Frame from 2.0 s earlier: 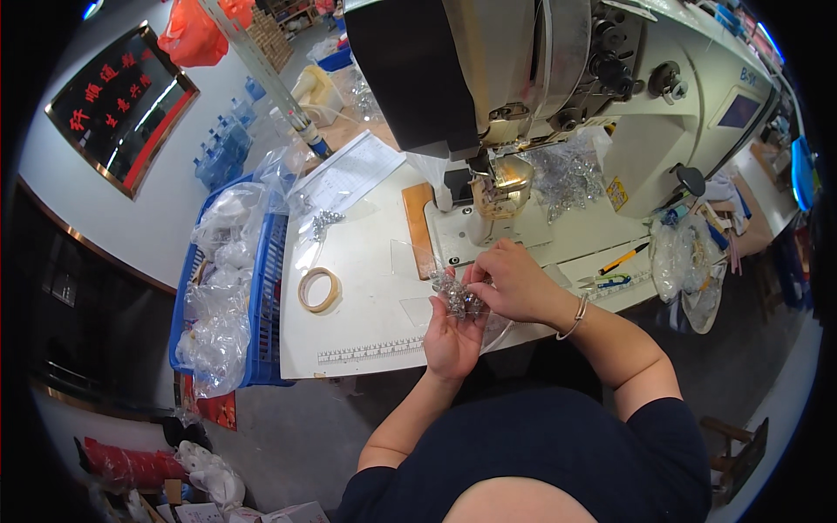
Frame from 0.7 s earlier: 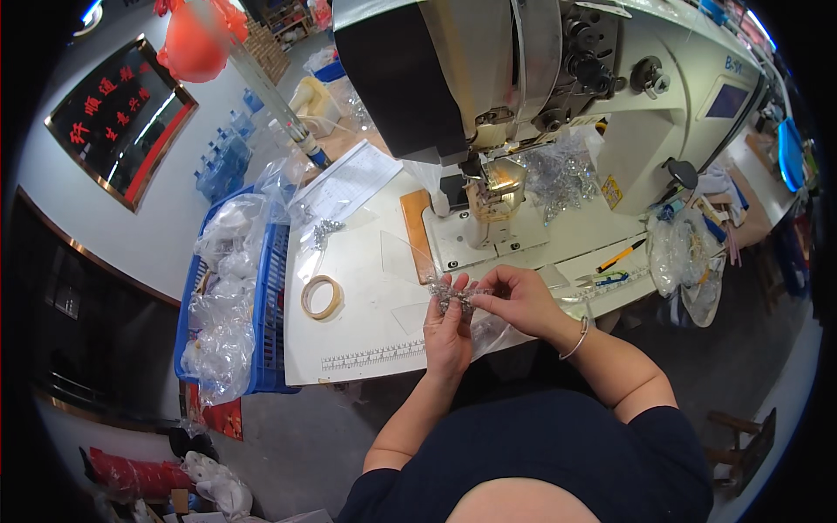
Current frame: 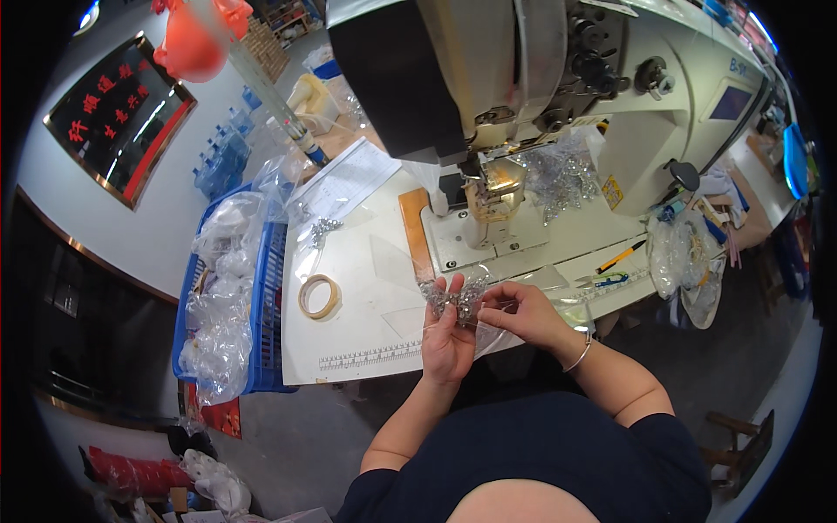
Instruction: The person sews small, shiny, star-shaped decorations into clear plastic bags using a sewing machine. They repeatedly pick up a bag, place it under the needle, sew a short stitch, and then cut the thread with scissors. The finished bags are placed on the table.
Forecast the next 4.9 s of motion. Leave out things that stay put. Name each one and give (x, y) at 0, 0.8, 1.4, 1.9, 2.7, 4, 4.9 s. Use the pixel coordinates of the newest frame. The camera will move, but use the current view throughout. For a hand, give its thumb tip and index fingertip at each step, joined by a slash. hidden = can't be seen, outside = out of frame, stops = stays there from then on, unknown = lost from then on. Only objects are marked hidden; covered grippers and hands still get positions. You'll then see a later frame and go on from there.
clear plastic piece with shiny silver decoration: (460, 302) (458, 305) (463, 304) (480, 320) (482, 306) (470, 302) (481, 311)
left hand: (446, 306)/(440, 278) (447, 306)/(440, 281) (455, 311)/(438, 294) (488, 340)/(488, 346) (477, 332)/(488, 337) (461, 299)/(464, 292) (478, 317)/(473, 313)
right hand: (481, 314)/(485, 304) (492, 313)/(483, 298) (542, 277)/(505, 283) (514, 314)/(482, 304) (487, 308)/(478, 298) (480, 307)/(468, 274) (500, 300)/(497, 262)

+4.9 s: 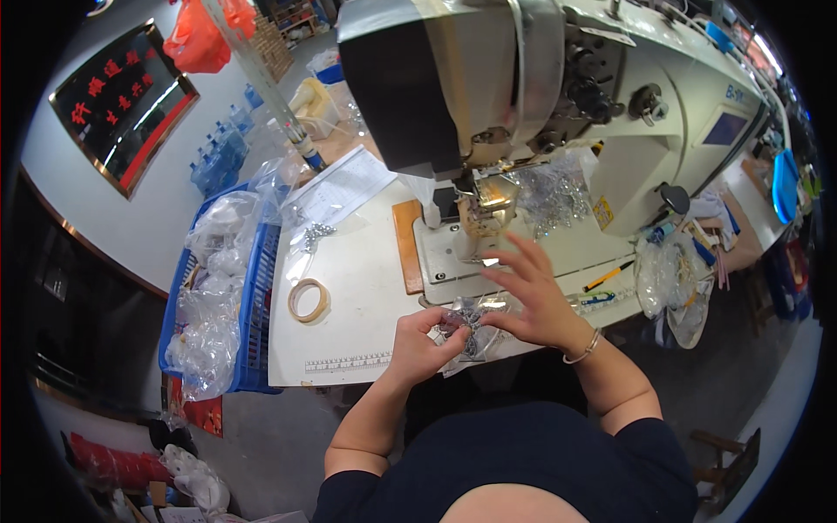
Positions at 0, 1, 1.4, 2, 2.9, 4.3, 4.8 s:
clear plastic piece with shiny silver decoration: (468, 323) (490, 263) (474, 220) (476, 216) (474, 216) (472, 315) (470, 332)
small thread snips: (595, 299) (595, 299) (595, 299) (595, 299) (595, 299) (596, 327) (601, 335)
left hand: (465, 329)/(460, 325) (484, 267)/(474, 241) (465, 204)/(466, 195) (466, 189)/(469, 168) (466, 163)/(469, 151) (455, 326)/(448, 296) (457, 344)/(453, 316)
right hand: (488, 313)/(487, 277) (507, 251)/(514, 253) (495, 198)/(503, 202) (498, 202)/(501, 199) (497, 200)/(501, 201) (589, 327)/(609, 300) (548, 380)/(547, 374)

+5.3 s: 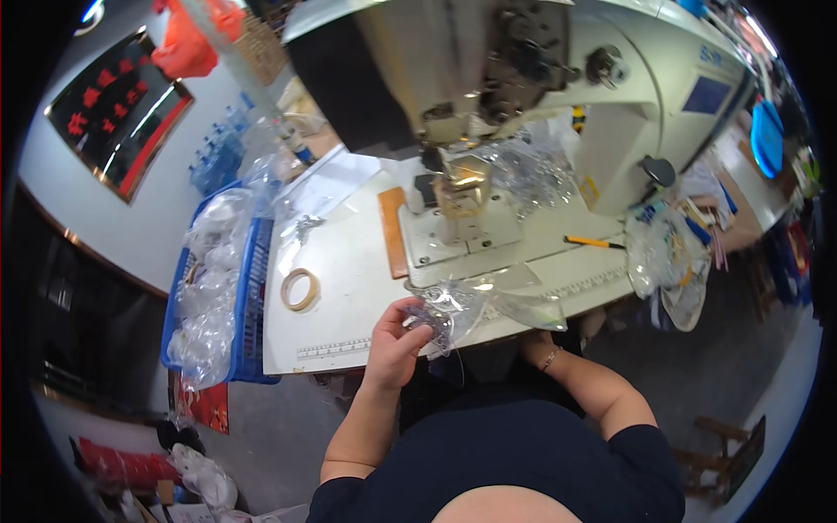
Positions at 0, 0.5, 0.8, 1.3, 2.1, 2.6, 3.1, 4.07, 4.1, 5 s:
clear plastic piece with shiny silver decoration: (439, 312) (446, 307) (427, 300) (428, 301) (422, 306) (422, 310) (432, 285) (435, 311) (431, 308) (417, 303)
small thread snips: (593, 322) (596, 332) (566, 250) (478, 270) (495, 272) (480, 274) (466, 275) (435, 258) (439, 254) (482, 241)
left hand: (427, 329)/(419, 301) (432, 317)/(424, 290) (415, 311)/(405, 287) (416, 314)/(405, 289) (408, 318)/(400, 295) (399, 316)/(407, 292) (373, 319)/(409, 283) (422, 308)/(424, 286) (418, 307)/(420, 284) (401, 306)/(392, 287)
right hand: (519, 330)/(515, 323) (617, 329)/(610, 322) (573, 266)/(569, 252) (490, 289)/(480, 257) (483, 282)/(485, 273) (440, 317)/(419, 304) (455, 262)/(448, 275) (432, 286)/(444, 281) (435, 282)/(445, 276) (476, 269)/(475, 256)

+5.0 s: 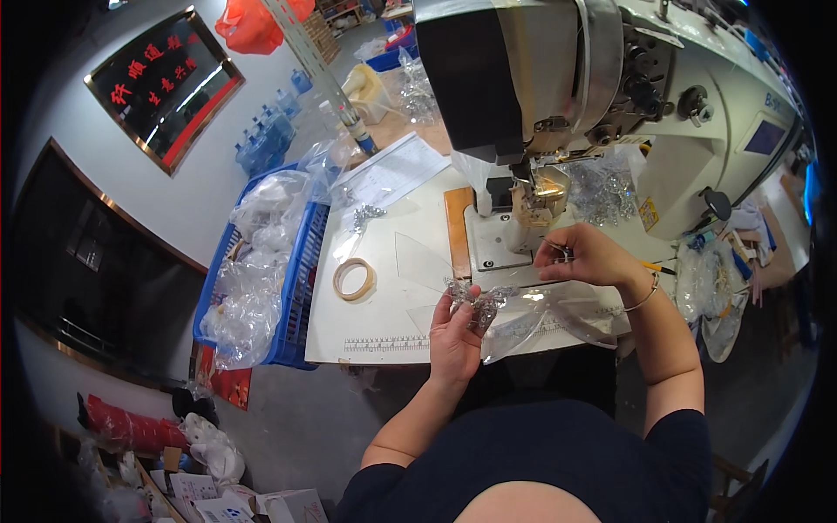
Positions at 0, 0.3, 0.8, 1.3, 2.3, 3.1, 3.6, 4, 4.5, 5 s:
clear plastic piece with shiny silver decoration: (480, 306) (481, 306) (485, 310) (493, 311) (495, 309) (486, 307) (486, 307) (486, 304) (511, 313) (499, 320)
small thread snips: (560, 252) (559, 248) (539, 257) (486, 269) (508, 274) (530, 267) (526, 282) (532, 282) (538, 269) (555, 270)
left hand: (465, 307)/(456, 287) (462, 309)/(453, 289) (469, 311)/(462, 291) (463, 304)/(483, 284) (485, 314)/(481, 290) (470, 310)/(466, 293) (469, 309)/(462, 294) (477, 312)/(470, 292) (492, 313)/(492, 288) (477, 322)/(487, 287)
right hand: (545, 278)/(544, 265) (545, 273)/(544, 260) (514, 272)/(513, 259) (479, 284)/(482, 271) (489, 299)/(494, 283) (515, 276)/(520, 287) (521, 309)/(520, 297) (521, 307)/(524, 299) (518, 285)/(509, 278) (529, 287)/(522, 271)

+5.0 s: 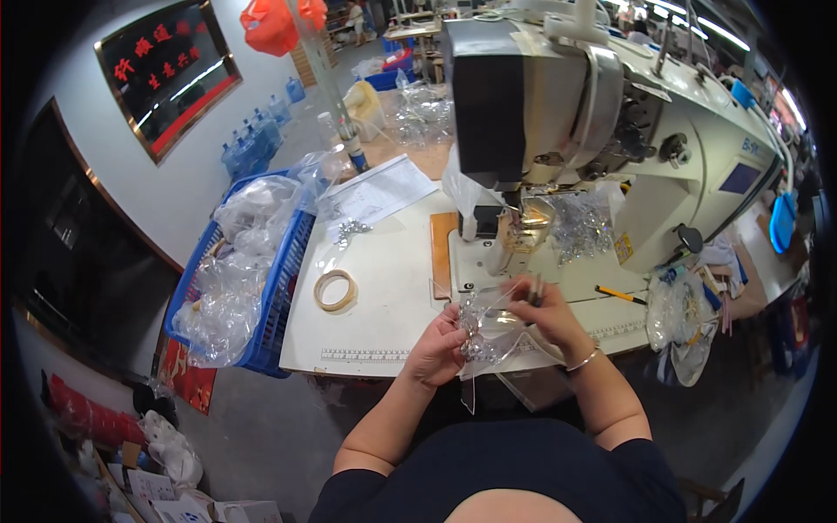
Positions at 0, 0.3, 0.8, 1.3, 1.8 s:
clear plastic piece with shiny silver decoration: (480, 337) (485, 360) (484, 323) (486, 319) (510, 339)
small thread snips: (535, 294) (514, 312) (565, 305) (531, 324) (548, 315)
left hand: (461, 336)/(471, 305) (478, 355)/(493, 329) (461, 317)/(464, 309) (485, 342)/(496, 331) (513, 351)/(521, 307)
right hand: (510, 308)/(504, 294) (496, 343)/(478, 316) (542, 302)/(539, 297) (503, 321)/(502, 329) (521, 328)/(527, 326)

